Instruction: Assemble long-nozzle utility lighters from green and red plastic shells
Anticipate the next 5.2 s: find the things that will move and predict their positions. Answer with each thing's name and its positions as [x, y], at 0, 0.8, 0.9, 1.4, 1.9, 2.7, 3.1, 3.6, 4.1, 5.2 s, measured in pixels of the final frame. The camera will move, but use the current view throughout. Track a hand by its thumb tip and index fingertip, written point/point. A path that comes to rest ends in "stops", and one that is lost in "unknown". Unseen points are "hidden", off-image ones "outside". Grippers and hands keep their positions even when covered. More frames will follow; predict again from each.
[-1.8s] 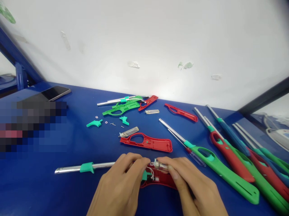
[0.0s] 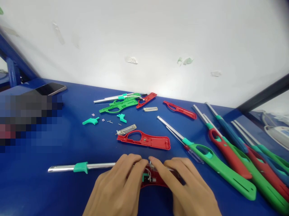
clear plastic fuel tank: [165, 168] [166, 170] [166, 170] [166, 171] [173, 177] [175, 176] [174, 173] [176, 173] [177, 180] [175, 181]
metal nozzle tube with teal collar: [89, 166] [94, 164] [94, 164] [94, 163] [99, 163] [107, 163] [110, 161] [108, 161] [104, 160] [105, 160]
red lighter shell with trigger and wires: [154, 178] [156, 180] [157, 181] [156, 182] [159, 184] [161, 185] stops
left hand: [131, 172]/[145, 164] [141, 171]/[153, 163] [140, 171]/[153, 163] [137, 169]/[152, 161] unknown
right hand: [171, 175]/[151, 159] [164, 172]/[156, 164] [165, 172]/[157, 165] [165, 171]/[157, 165] [172, 181]/[166, 170] [179, 183]/[168, 172] [181, 183]/[167, 167] [179, 178]/[169, 168] [181, 178]/[170, 175] [176, 181]/[169, 178]

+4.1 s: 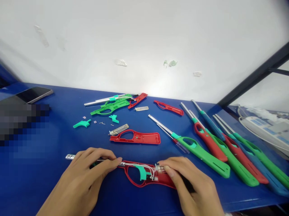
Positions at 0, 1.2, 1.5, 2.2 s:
left hand: [110, 166]/[119, 166] [104, 169]/[119, 165] unknown
right hand: [169, 168]/[159, 167] [165, 171]/[159, 170] [167, 174]/[160, 169] [165, 175]/[159, 172]

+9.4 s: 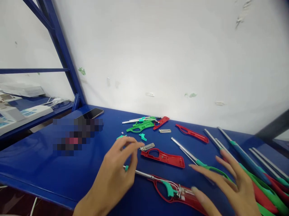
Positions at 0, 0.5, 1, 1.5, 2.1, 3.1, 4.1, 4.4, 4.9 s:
left hand: [135, 148]/[147, 144] [147, 131]/[146, 127] [144, 136]/[146, 139] [145, 135]/[147, 135] [146, 131]/[147, 128] [137, 130]/[141, 133] [134, 126]/[135, 127] [138, 133]/[140, 134] [139, 132]/[143, 130]

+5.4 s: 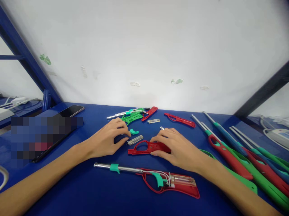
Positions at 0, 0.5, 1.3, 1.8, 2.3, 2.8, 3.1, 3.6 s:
red lighter cover shell half: [151, 148] [151, 148] [151, 148] [152, 148] [152, 137] [153, 144] [154, 148] [156, 143]
left hand: [128, 138]/[130, 140] [127, 133]/[132, 135] [122, 129]/[128, 130] [123, 129]/[129, 131] [124, 129]/[128, 132] [126, 141]/[139, 133] [130, 141]/[139, 134] [129, 140]/[137, 136]
right hand: [152, 152]/[150, 144] [156, 144]/[151, 142] [156, 151]/[149, 144] [155, 150]/[152, 142] [159, 141]/[157, 139] [161, 143]/[160, 150] [159, 138]/[171, 155] [159, 149]/[154, 136]

